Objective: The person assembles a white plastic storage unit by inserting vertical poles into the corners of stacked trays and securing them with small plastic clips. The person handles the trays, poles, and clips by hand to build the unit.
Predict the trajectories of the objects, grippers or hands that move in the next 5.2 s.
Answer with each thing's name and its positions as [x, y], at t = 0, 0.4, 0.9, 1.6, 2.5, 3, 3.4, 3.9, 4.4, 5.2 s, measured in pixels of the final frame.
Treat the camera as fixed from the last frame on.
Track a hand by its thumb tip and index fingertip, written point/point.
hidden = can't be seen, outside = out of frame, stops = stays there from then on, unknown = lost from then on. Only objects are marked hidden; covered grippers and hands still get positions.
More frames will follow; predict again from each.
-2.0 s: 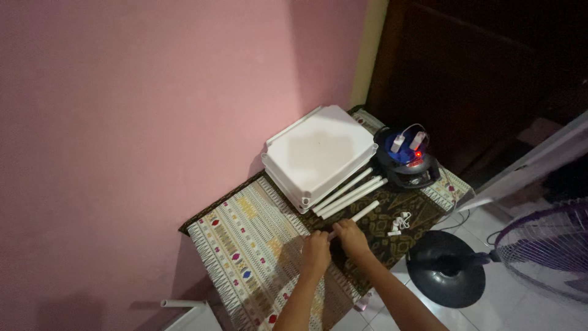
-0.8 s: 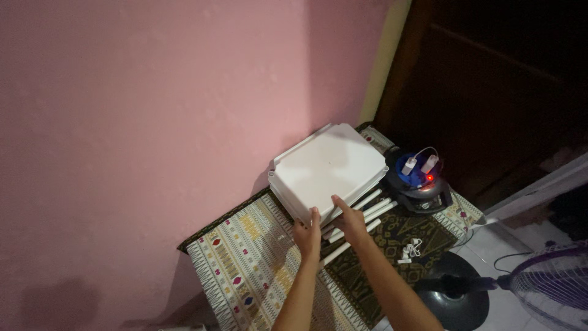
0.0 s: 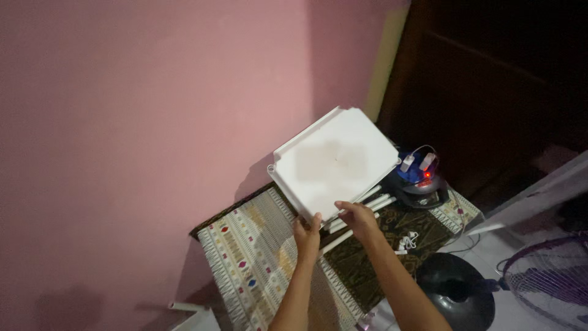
white plastic tray: [334, 164] [332, 169] [328, 180] [349, 197] [267, 251] outside outside outside outside outside
left hand: [317, 214]/[308, 212] [316, 237]/[302, 225] [315, 253]/[278, 236] [259, 235]/[296, 235] [199, 293]/[204, 281] outside outside outside outside outside
right hand: [340, 203]/[344, 207] [344, 219]/[340, 214] [357, 200]/[347, 205] [363, 217]/[348, 192] [330, 207]/[324, 205] [203, 295]/[196, 274] [186, 325]/[186, 308] [208, 320]/[208, 298] [209, 323]/[210, 299] [223, 321]/[223, 304]

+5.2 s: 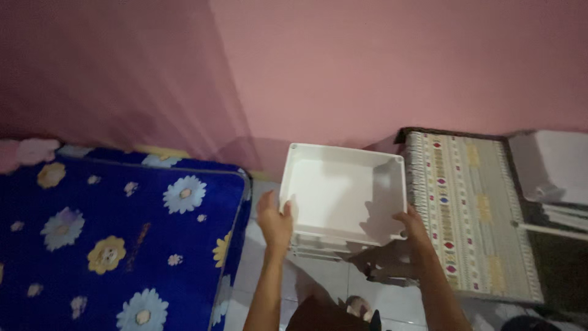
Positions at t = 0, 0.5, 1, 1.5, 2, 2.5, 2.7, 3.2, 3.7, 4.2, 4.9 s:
left hand: [287, 204]/[273, 194] [393, 234]/[392, 232] [396, 234]/[396, 230] [389, 235]/[392, 230] [382, 236]/[384, 231] [389, 202]/[389, 199] [385, 178]/[385, 173] [397, 185]/[392, 160] [400, 183]/[395, 161] [396, 192]/[392, 166] [399, 195]/[393, 167]
right hand: [399, 216]/[398, 205] [395, 224]/[391, 236] [398, 226]/[389, 229] [397, 227]/[387, 231] [391, 229]/[384, 235] [396, 212]/[389, 218] [391, 197]/[389, 195] [381, 179]/[377, 169] [378, 182]/[377, 176] [381, 182]/[378, 176] [385, 180]/[380, 176]

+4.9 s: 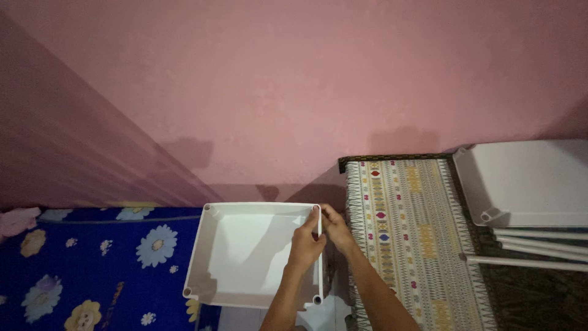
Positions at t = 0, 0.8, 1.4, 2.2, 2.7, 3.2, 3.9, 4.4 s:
white plastic tray: [256, 255] [256, 256] [250, 253] [287, 251] [296, 252] [292, 253] [307, 250] [304, 247]
left hand: [322, 237]/[314, 205] [324, 232]/[315, 202] [309, 223]/[308, 212] [216, 217]/[221, 214] [224, 216]/[233, 210] [203, 214]/[222, 216] [216, 214]/[223, 213] [223, 206]/[219, 196]
right hand: [319, 215]/[313, 211] [324, 210]/[314, 208] [308, 189]/[308, 184] [215, 205]/[227, 202] [219, 209]/[226, 205] [213, 207]/[220, 205] [218, 197]/[230, 203] [242, 199]/[246, 194]

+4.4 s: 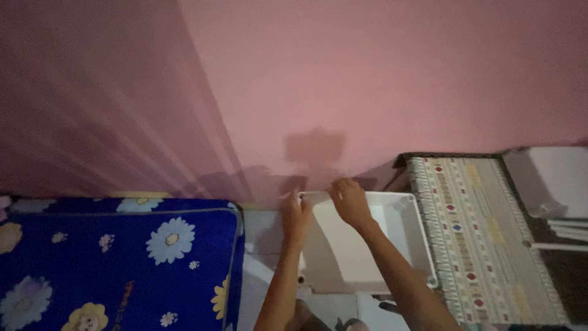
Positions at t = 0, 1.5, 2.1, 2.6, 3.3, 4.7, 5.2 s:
white plastic tray: [363, 242] [328, 239] [310, 223] [310, 223] [310, 223] [310, 223] [317, 223]
white plastic pole: [560, 247] [560, 247] [560, 247] [560, 247] [560, 247] [486, 216] [457, 234]
left hand: [306, 196]/[298, 187] [348, 257]/[345, 238] [396, 237]/[400, 226] [522, 270]/[524, 264] [555, 266]/[546, 267] [471, 270]/[457, 264] [441, 274]/[434, 261]
right hand: [331, 190]/[332, 186] [349, 264]/[347, 235] [401, 246]/[402, 231] [518, 280]/[522, 267] [540, 277]/[535, 276] [479, 232]/[484, 228] [455, 244]/[457, 236]

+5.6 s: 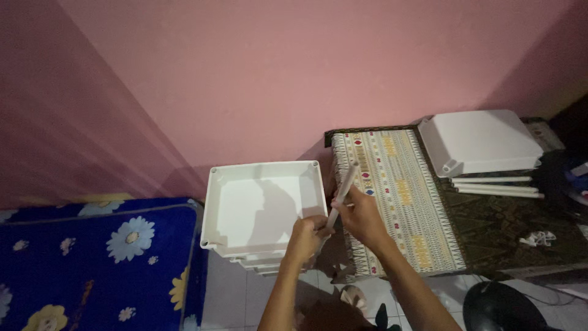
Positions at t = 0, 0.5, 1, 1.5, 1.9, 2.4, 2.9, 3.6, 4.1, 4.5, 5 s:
white plastic pole: [342, 196] [336, 219] [335, 223] [344, 218] [344, 220] [335, 241] [321, 274] stops
white plastic pole: [500, 193] [500, 193] [500, 193] [500, 193] [500, 193] [500, 193] [500, 193] [500, 193] [516, 209] [525, 215] [486, 169]
left hand: [331, 230]/[331, 224] [331, 235]/[331, 231] [329, 239]/[329, 233] [335, 234]/[334, 232] [331, 230]/[328, 218] [394, 221]/[377, 208] [488, 230]/[493, 218] [482, 220]/[498, 204] [479, 215]/[487, 212] [485, 219]/[490, 216] [441, 195]/[443, 188]
right hand: [333, 203]/[336, 195] [331, 225]/[333, 221] [329, 229]/[332, 221] [333, 224]/[338, 216] [333, 228]/[338, 215] [399, 220]/[395, 213] [471, 228]/[466, 224] [500, 212]/[493, 212] [496, 213]/[487, 213] [518, 215]/[513, 216] [489, 159]/[495, 157]

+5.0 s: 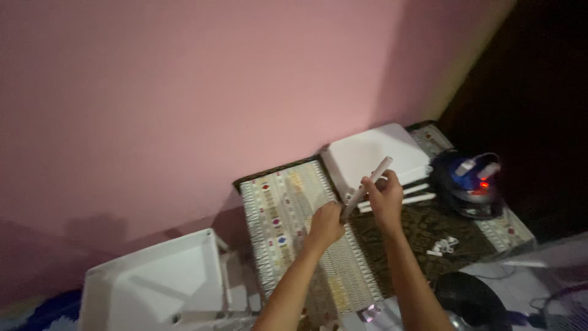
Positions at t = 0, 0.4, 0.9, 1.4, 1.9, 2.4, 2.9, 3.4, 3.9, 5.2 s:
white plastic tray: [154, 287] [154, 287] [154, 287] [154, 287] [146, 317] [145, 323] [141, 328] [140, 323] [134, 311] [180, 261]
white plastic pole: [367, 188] [297, 168] [217, 162] [200, 182] [188, 220] [182, 241] [178, 253] [183, 246] [178, 224] [162, 217]
left hand: [341, 220]/[341, 212] [290, 208]/[286, 200] [225, 194]/[234, 185] [202, 211]/[209, 205] [197, 231]/[199, 228] [195, 244]/[194, 244] [194, 255]/[190, 249] [195, 254]/[189, 249] [201, 240]/[193, 234] [346, 214]/[354, 210]
right hand: [366, 179]/[373, 173] [284, 168]/[293, 160] [204, 171]/[207, 155] [187, 197]/[189, 175] [180, 228]/[184, 213] [177, 249]/[176, 232] [173, 258]/[172, 244] [177, 253]/[181, 244] [178, 236]/[185, 228] [346, 206]/[350, 206]

